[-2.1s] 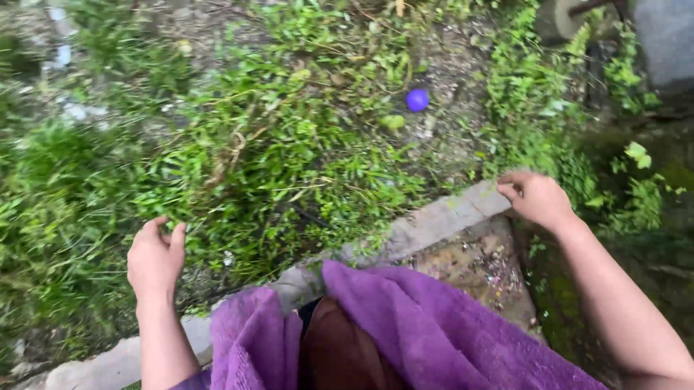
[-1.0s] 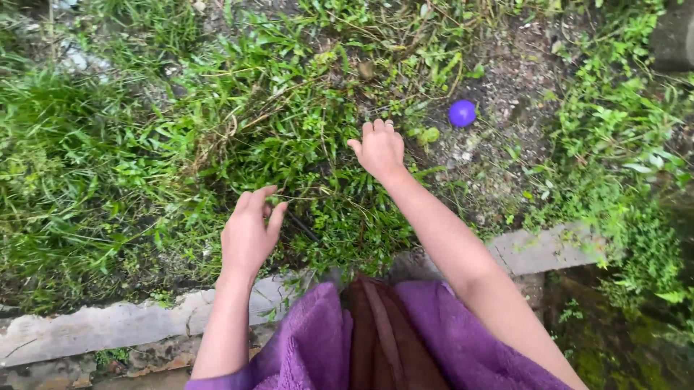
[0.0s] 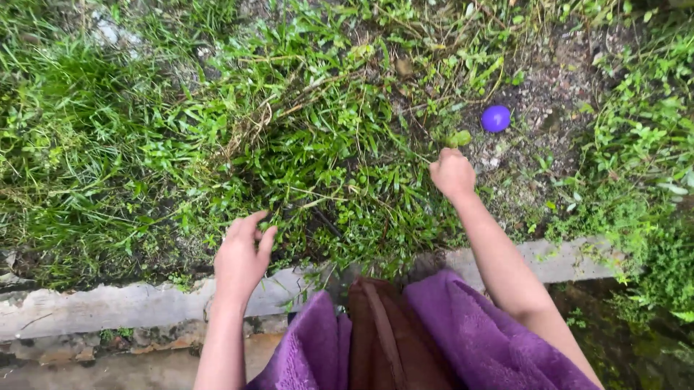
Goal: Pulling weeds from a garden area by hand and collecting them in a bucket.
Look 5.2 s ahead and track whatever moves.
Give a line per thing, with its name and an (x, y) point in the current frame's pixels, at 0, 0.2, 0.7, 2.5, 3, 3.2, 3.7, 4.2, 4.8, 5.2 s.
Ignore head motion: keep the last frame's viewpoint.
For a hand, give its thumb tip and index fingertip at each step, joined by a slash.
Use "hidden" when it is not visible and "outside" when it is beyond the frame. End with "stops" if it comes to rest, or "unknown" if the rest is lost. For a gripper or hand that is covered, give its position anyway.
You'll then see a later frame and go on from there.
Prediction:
thin weed stem: (423, 157) (435, 165) hidden hidden hidden hidden hidden hidden hidden hidden
small leafy weed tuft: (309, 198) (309, 198) (290, 197) hidden hidden hidden hidden hidden hidden hidden
leafy weed clump: hidden hidden hidden hidden hidden (389, 198) (380, 165) (400, 155) (417, 155) (419, 211)
long leafy weed stalk: hidden hidden hidden hidden hidden hidden hidden (360, 191) (372, 175) (361, 167)
left hand: (276, 231)/(270, 218) (335, 211)/(331, 197) (303, 214)/(308, 218) unknown
right hand: (435, 167)/(439, 167) (434, 179)/(434, 181) (511, 179)/(507, 177) (147, 200)/(152, 168) (485, 210)/(483, 204) (444, 187)/(442, 189) (357, 176)/(371, 178) (393, 177)/(397, 178) (418, 174)/(423, 171) (410, 222)/(411, 228)

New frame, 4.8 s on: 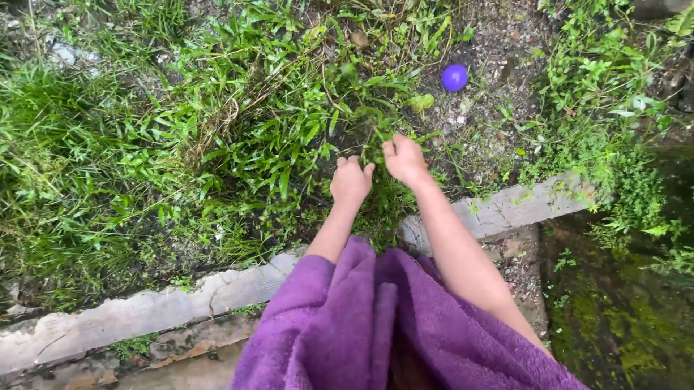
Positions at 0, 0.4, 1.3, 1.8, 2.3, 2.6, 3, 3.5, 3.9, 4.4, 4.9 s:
leafy weed clump: (380, 126) (394, 180) (408, 146) (346, 142) (95, 176) outside hidden hidden hidden hidden hidden
long leafy weed stalk: (345, 154) (333, 148) (305, 143) (130, 184) (104, 205) (88, 218) stops
left hand: (372, 168)/(357, 163) (345, 167)/(343, 170) (299, 150)/(309, 151) (68, 209)/(93, 208) outside outside outside outside (129, 175)/(122, 156) (378, 225)/(377, 209) (382, 201)/(377, 196)
right hand: (385, 144)/(391, 141) (389, 192)/(391, 198) (413, 145)/(404, 149) (361, 147)/(356, 142) (171, 142)/(164, 156) outside outside (413, 137)/(428, 143) (606, 293)/(609, 296) (460, 207)/(458, 204) (414, 196)/(414, 193)

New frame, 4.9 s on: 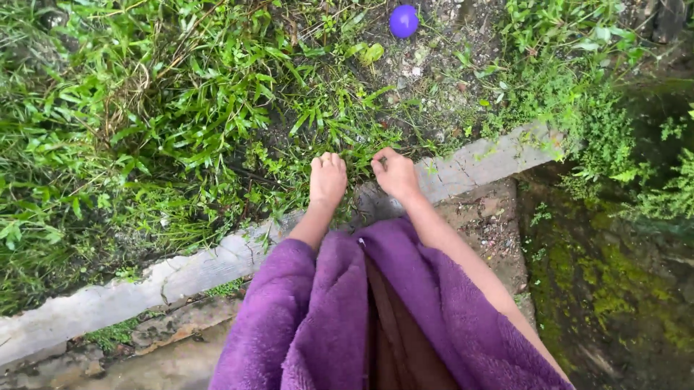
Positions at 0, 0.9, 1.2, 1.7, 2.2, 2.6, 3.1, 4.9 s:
bunch of green weeds with roots: (374, 143) (362, 125) (367, 135) (353, 134) (370, 154) (356, 167) (344, 165) (389, 154)
left hand: (340, 173)/(335, 168) (306, 184)/(303, 181) (320, 176)/(305, 164) (343, 176)/(329, 170) (288, 163)/(280, 155) (233, 182)/(225, 176) (211, 209)/(203, 203) (21, 241)/(8, 235)
right hand: (372, 164)/(373, 161) (372, 155)/(378, 156) (368, 144)/(377, 148) (355, 160)/(360, 169) (353, 164)/(373, 173) (353, 190)/(360, 188) (340, 196)/(351, 195) (390, 128)/(411, 129)

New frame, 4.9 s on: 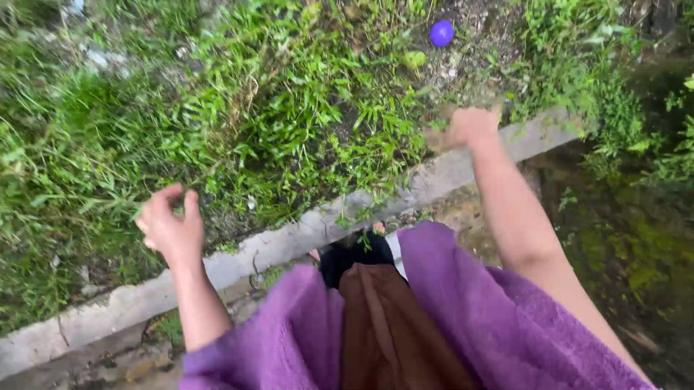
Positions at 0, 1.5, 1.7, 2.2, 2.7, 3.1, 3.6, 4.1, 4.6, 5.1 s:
small grass tuft: hidden (221, 206) (242, 204) (240, 170) (265, 192) (262, 170) hidden hidden hidden hidden
left hand: (187, 193)/(177, 189) (69, 354)/(53, 353) (84, 350)/(71, 349) (111, 330)/(102, 328) (130, 333)/(120, 332) (90, 338)/(81, 336) outside (72, 250)/(66, 239) (109, 254)/(105, 244) (163, 169)/(161, 159)
right hand: (448, 105)/(463, 106) (215, 231)/(230, 215) (246, 216)/(256, 210) (225, 181)/(253, 177) (269, 200)/(280, 200) (259, 170)/(268, 177) (2, 175)/(34, 142) (309, 250)/(318, 252) (285, 185)/(299, 172) (287, 223)/(294, 221)

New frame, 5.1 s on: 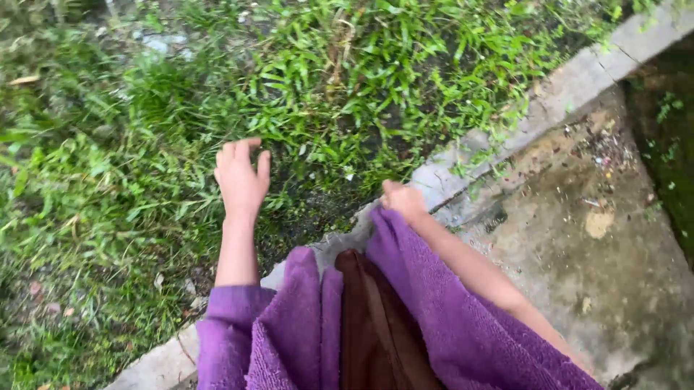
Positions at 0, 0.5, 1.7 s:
handful of grass blades: (222, 135) (222, 142) (105, 239)
left hand: (261, 154)/(256, 144) (243, 148)/(230, 155) (136, 250)/(95, 253)
right hand: (383, 196)/(389, 193) (440, 159)/(443, 164) (439, 137)/(436, 144)

